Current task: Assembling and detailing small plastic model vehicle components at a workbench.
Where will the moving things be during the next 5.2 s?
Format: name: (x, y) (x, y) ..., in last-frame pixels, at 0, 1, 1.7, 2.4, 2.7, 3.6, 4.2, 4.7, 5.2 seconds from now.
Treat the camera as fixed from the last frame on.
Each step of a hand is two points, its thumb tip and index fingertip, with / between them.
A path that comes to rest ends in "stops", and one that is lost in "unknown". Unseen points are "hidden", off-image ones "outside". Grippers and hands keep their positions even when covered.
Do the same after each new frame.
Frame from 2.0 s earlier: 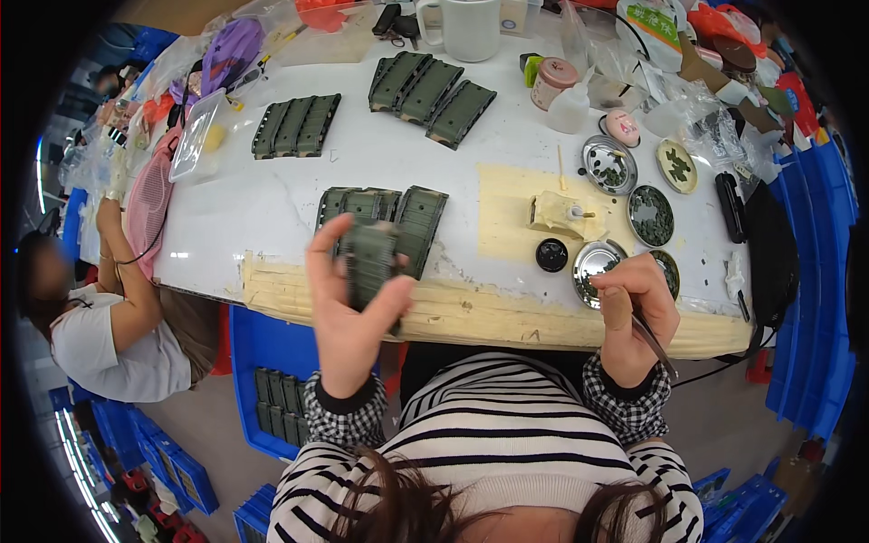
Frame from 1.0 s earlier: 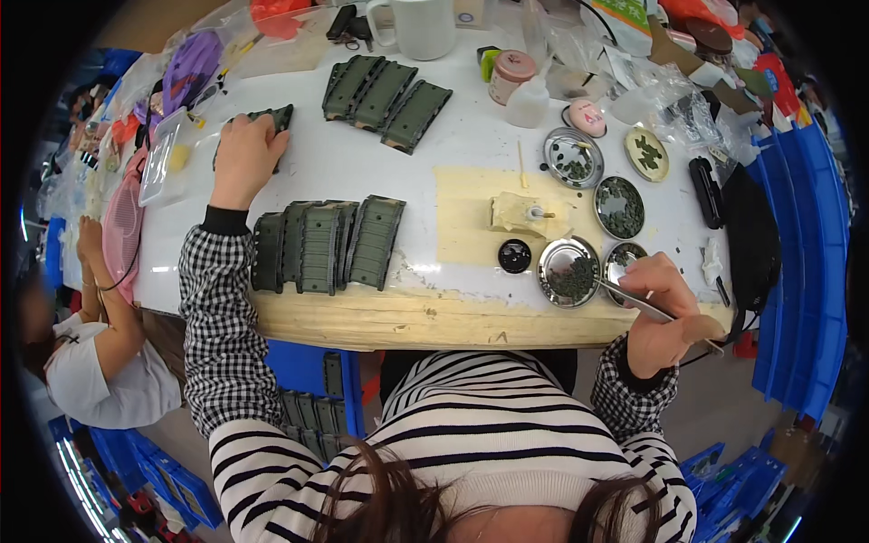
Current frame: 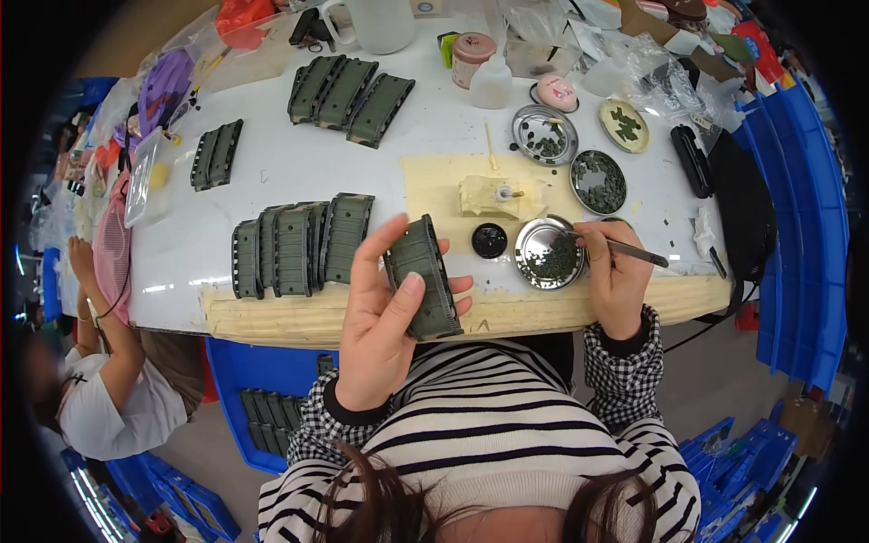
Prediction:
green camouflage model tank hull: (424, 277) (462, 283) (437, 272) (356, 260) (358, 268) (437, 297) (430, 283) (416, 281) (394, 297)
metal tweezers: (618, 247) (571, 293) (582, 292) (524, 282) (500, 279) (527, 290) (518, 309) (567, 269) (550, 258)
left hand: (412, 273)/(415, 223) (434, 253)/(475, 271) (392, 252)/(399, 200) (306, 247)/(345, 221) (332, 259)/(363, 262) (411, 272)/(437, 303) (410, 276)/(439, 288) (427, 288)/(397, 221) (397, 298)/(399, 239)
right hand: (587, 231)/(583, 230) (533, 291)/(512, 279) (552, 290)/(532, 265) (480, 284)/(477, 270) (461, 280)/(457, 265) (492, 287)/(465, 279) (467, 303)/(453, 286) (551, 252)/(518, 244) (514, 244)/(508, 237)

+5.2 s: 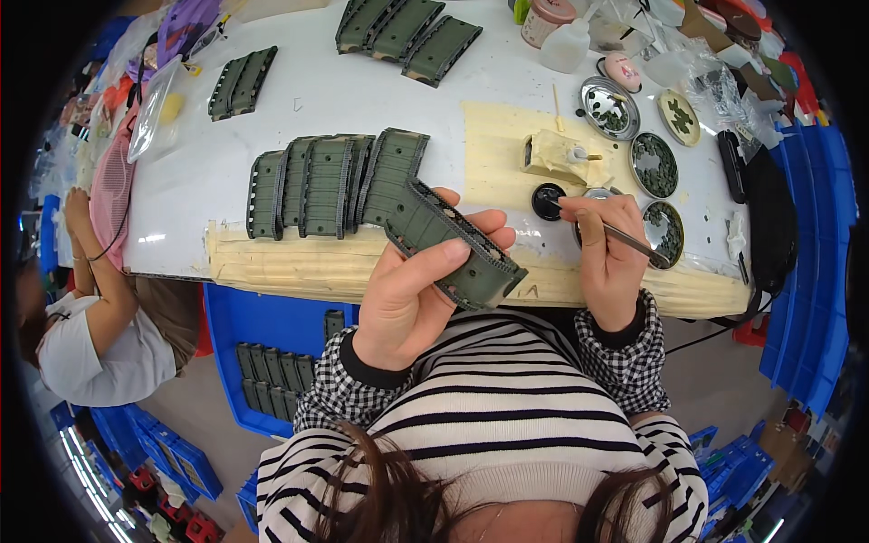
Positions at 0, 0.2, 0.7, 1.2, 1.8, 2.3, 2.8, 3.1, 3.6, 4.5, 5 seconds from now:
green camouflage model tank hull: (452, 247) (446, 240) (446, 225) (458, 226) (464, 227) (465, 227) (465, 229) (470, 232) (475, 233) stops
metal tweezers: (611, 231) (612, 231) (628, 241) (618, 233) (623, 281) (614, 284) (605, 299) (607, 315) (605, 323) (592, 330) (590, 331)
left hand: (456, 248)/(457, 184) (455, 235)/(451, 183) (443, 212)/(444, 176) (453, 219)/(455, 182) (462, 219)/(468, 186) (463, 219)/(466, 187) (464, 224)/(469, 188) (466, 228)/(470, 188) (469, 229)/(473, 189) stops
right hand: (577, 210)/(570, 202) (581, 209)/(571, 202) (600, 218)/(583, 210) (589, 212)/(574, 207) (588, 270)/(559, 251) (571, 274)/(551, 252) (562, 279)/(548, 260) (562, 304)/(554, 277) (553, 320)/(558, 279) (547, 313)/(559, 274) (546, 312)/(557, 270)

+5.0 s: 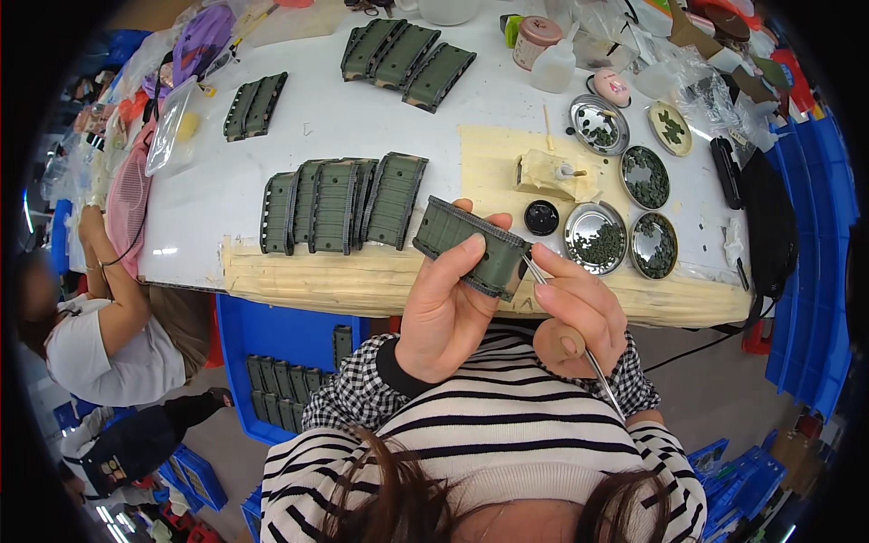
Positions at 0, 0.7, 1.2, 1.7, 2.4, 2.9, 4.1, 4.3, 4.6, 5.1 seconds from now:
green camouflage model tank hull: (472, 247) (453, 221) (474, 239) (462, 226) (488, 242) (493, 247) (513, 250) (515, 253) (473, 225) (453, 217)
metal tweezers: (576, 337) (631, 319) (669, 283) (642, 257) (636, 255) (633, 237) (607, 268) (604, 269) (623, 247) (604, 237)
left hand: (467, 243)/(468, 203) (383, 195)/(449, 189) (417, 210)/(458, 187) (471, 237)/(459, 185) (480, 238)/(495, 245) (491, 251)/(501, 261) (489, 227)/(506, 261) (485, 229)/(506, 258) (475, 240)/(436, 160) (452, 220)/(422, 162)
right hand: (535, 320)/(542, 280) (604, 357)/(592, 272) (643, 267)/(638, 240) (614, 240)/(612, 240) (604, 245)/(607, 236) (602, 236)/(600, 232) (556, 265)/(538, 251) (559, 262)/(538, 253) (590, 226)/(569, 223) (566, 219)/(560, 219)

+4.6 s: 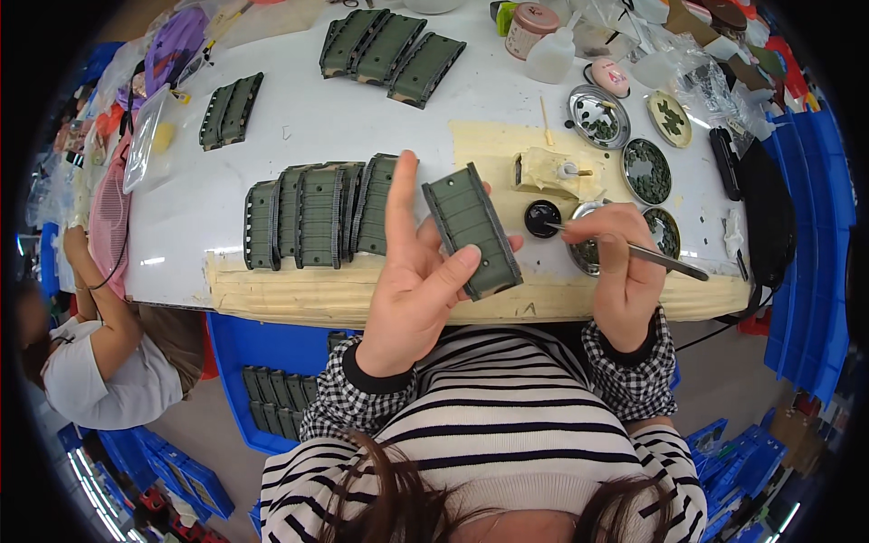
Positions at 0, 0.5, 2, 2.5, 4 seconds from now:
green camouflage model tank hull: (471, 232) (450, 224) (473, 224) (484, 222) (510, 388)
metal tweezers: (631, 251) (608, 237) (603, 334) (659, 324) (712, 291)
left hand: (475, 249)/(427, 161) (449, 229)/(413, 164) (459, 227)/(439, 173) (420, 202)/(464, 174) (481, 388)/(546, 309)
right hand: (596, 229)/(573, 225) (569, 220)/(562, 219) (540, 319)/(535, 287) (681, 366)/(626, 282) (676, 259)/(684, 241)

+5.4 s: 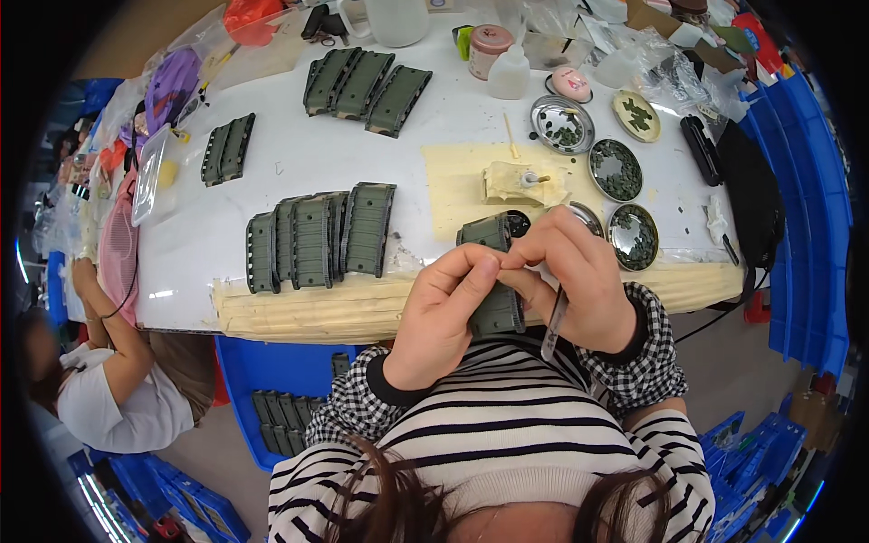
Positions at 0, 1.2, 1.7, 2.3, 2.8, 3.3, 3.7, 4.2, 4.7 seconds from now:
green camouflage model tank hull: (492, 276) (384, 272) (450, 274) (467, 265) (479, 280) (489, 287) (491, 289) (490, 289) (482, 283)
metal tweezers: (555, 319) (452, 336) (502, 343) (556, 353) (578, 303) (566, 317) (562, 330) (668, 261) (641, 247)
left hand: (483, 261)/(508, 267) (384, 267)/(407, 260) (442, 264)/(462, 267) (483, 266)/(493, 272) (489, 294)/(432, 197) (488, 304)/(438, 213) (493, 304)/(431, 208) (506, 301)/(469, 215) (493, 292)/(459, 212)
right hand: (508, 273)/(520, 256) (437, 268)/(424, 253) (486, 282)/(479, 249) (527, 291)/(517, 265) (535, 256)/(538, 234) (544, 269)/(534, 246) (549, 275)/(533, 243) (652, 240)/(656, 231) (641, 234)/(643, 226)

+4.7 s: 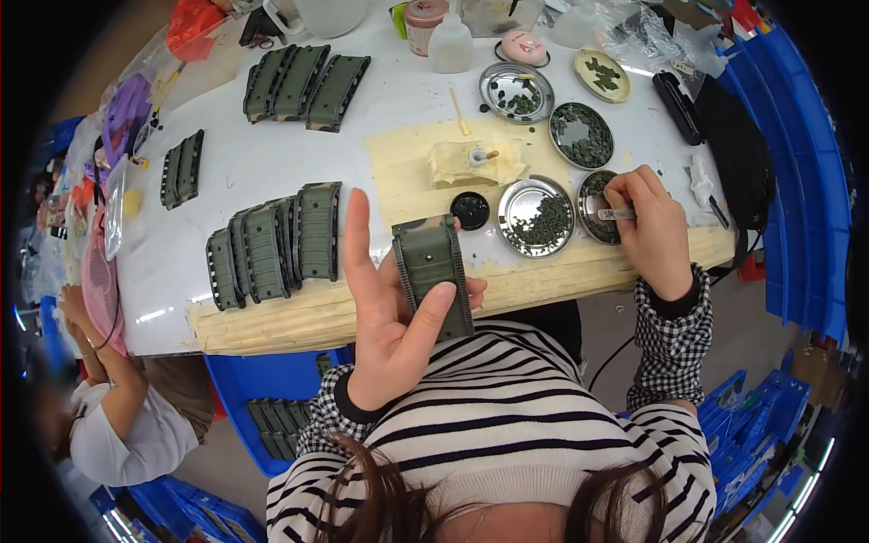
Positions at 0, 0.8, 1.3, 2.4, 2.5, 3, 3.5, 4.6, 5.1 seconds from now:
green camouflage model tank hull: (433, 277) (430, 281) (436, 283) (440, 279) (443, 274) (446, 280) (444, 279) (438, 303) (440, 299)
metal tweezers: (618, 214) (529, 333) (547, 339) (514, 354) (558, 324) (560, 303) (539, 336) (566, 235) (577, 214)
left hand: (445, 286)/(400, 202) (415, 263)/(442, 286) (446, 278)/(415, 217) (450, 289)/(401, 213) (451, 287)/(399, 213) (453, 288)/(428, 210) (452, 290)/(419, 223) (410, 261)/(466, 222) (412, 264)/(456, 222)
right hand: (617, 200)/(619, 191) (461, 289)/(447, 262) (483, 272)/(483, 247) (480, 285)/(453, 251) (486, 267)/(475, 234) (495, 255)/(487, 225) (486, 271)/(476, 241) (505, 201)/(494, 191) (526, 170)/(517, 165)

